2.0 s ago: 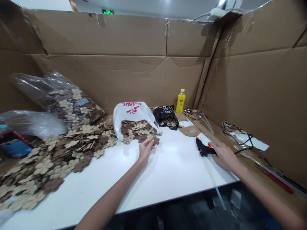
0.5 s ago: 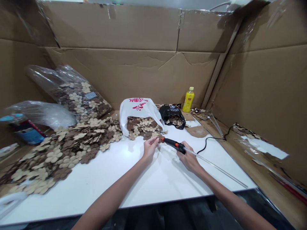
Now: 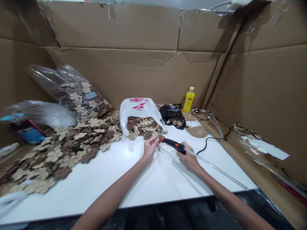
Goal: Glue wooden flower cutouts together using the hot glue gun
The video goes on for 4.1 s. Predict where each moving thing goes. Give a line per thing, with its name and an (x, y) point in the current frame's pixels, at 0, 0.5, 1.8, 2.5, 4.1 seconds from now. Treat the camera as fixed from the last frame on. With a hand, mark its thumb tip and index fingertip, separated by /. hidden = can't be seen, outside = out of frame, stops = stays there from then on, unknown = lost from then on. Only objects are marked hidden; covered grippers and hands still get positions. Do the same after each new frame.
black and orange hot glue gun: (177, 146) (178, 146) (221, 156) stops
right hand: (179, 152)/(181, 153) (181, 153)/(179, 152) (176, 125)/(175, 127) (166, 136)/(166, 134) (160, 137)/(158, 140)

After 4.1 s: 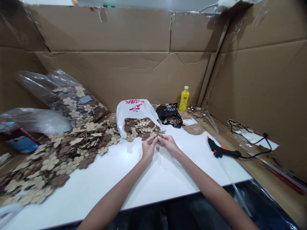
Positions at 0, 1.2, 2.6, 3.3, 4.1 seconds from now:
right hand: (158, 137)/(157, 140) (101, 130)/(102, 130) (170, 122)/(168, 121) (222, 144)/(215, 144) (162, 132)/(161, 132)

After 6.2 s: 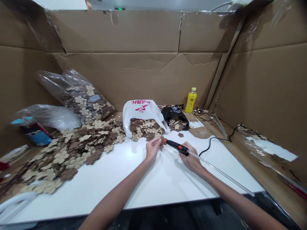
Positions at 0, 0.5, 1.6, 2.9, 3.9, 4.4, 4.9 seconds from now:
black and orange hot glue gun: (179, 148) (178, 148) (216, 152) (226, 157) stops
small dark brown flower cutout: (181, 135) (181, 135) (181, 135) (177, 134) (164, 137) stops
right hand: (182, 153)/(181, 154) (182, 153)/(182, 154) (227, 159)/(220, 149) (175, 135)/(178, 133) (163, 139)/(165, 138) (164, 138)/(165, 133) (162, 140)/(159, 141)

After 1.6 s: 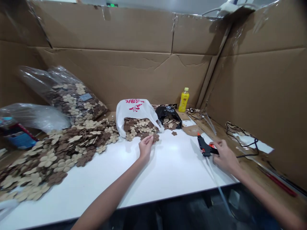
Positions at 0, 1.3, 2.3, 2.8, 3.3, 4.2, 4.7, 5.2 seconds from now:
black and orange hot glue gun: (206, 148) (215, 153) stops
small dark brown flower cutout: (174, 133) (170, 132) (158, 136) (156, 136) (156, 137) hidden hidden hidden
beige flower cutout: hidden hidden hidden hidden hidden hidden (131, 138) (113, 149)
right hand: (216, 154)/(210, 146) (169, 134)/(171, 132) (157, 138)/(159, 136) (158, 136)/(159, 132) (156, 139)/(153, 140) (107, 128)/(109, 127) (132, 142)/(131, 142) (139, 134)/(138, 135)

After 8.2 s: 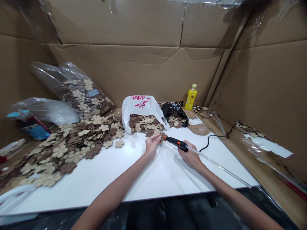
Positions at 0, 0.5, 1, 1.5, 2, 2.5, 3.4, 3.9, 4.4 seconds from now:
black and orange hot glue gun: (178, 144) (192, 146) (219, 153) stops
small wooden flower cutout: hidden hidden hidden hidden hidden (169, 126) (162, 133) (163, 134) (160, 136)
right hand: (181, 149)/(183, 150) (196, 152)/(191, 146) (231, 158)/(224, 147) (175, 124)/(173, 123) (172, 124)/(172, 123) (170, 126)/(171, 125) (163, 135)/(164, 134) (162, 135)/(164, 134) (162, 137)/(161, 135)

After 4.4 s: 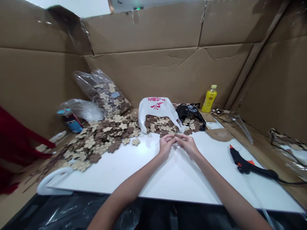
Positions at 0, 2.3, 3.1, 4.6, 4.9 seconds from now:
right hand: (176, 138)/(175, 136) (122, 118)/(118, 114) (114, 174)/(121, 182) (131, 152)/(135, 158) (128, 137)/(128, 135)

